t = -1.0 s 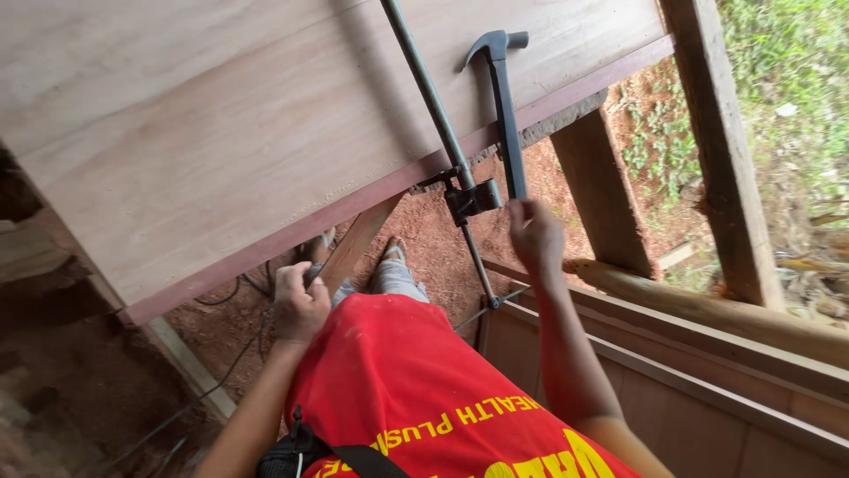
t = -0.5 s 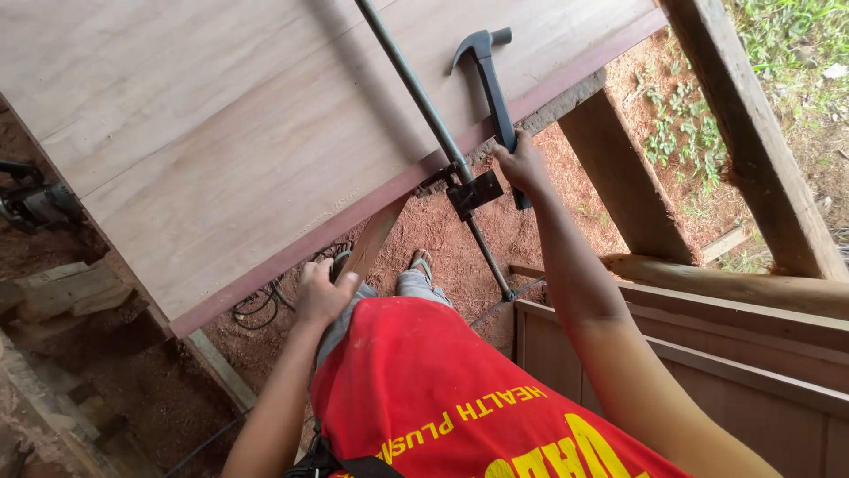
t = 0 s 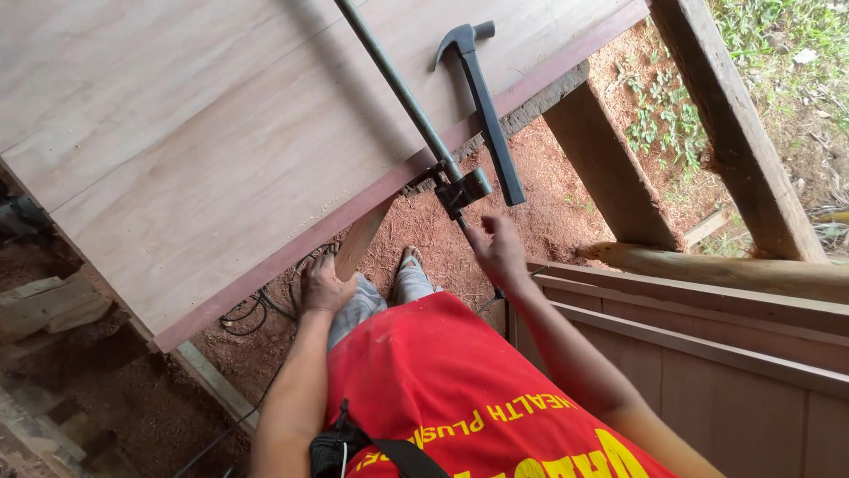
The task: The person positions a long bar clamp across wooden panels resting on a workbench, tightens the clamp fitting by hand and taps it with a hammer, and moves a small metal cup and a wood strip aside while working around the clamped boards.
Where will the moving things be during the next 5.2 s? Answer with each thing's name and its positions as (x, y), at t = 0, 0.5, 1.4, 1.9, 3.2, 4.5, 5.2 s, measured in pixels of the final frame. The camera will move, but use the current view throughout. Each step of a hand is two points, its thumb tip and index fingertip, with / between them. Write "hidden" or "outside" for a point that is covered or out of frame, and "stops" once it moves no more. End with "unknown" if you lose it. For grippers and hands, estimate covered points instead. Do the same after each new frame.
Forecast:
black claw hammer: (486, 106) (486, 106) (486, 106) (550, 143) (506, 284) (466, 236) (488, 235)
left hand: (355, 272)/(334, 254) (372, 285)/(350, 270) (340, 273)/(328, 264) (363, 229)/(357, 224) (412, 186)/(411, 186) (417, 183)/(417, 183) (422, 187)/(419, 185)
right hand: (469, 227)/(486, 218) (459, 223)/(463, 229) (524, 173)/(536, 169) (541, 201)/(552, 194) (492, 341)/(498, 327) (469, 287)/(478, 276) (483, 293)/(492, 284)

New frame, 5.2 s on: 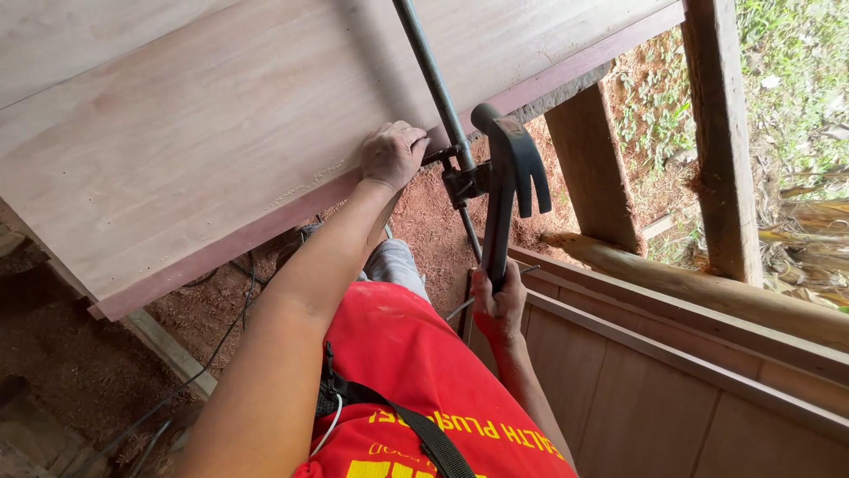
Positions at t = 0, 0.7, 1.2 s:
black claw hammer: (499, 212) (457, 205) (461, 203)
left hand: (427, 140)/(424, 138) (424, 136)/(418, 141) (415, 166)/(405, 121)
right hand: (480, 270)/(489, 260) (455, 255)/(465, 245) (458, 251)/(463, 254)

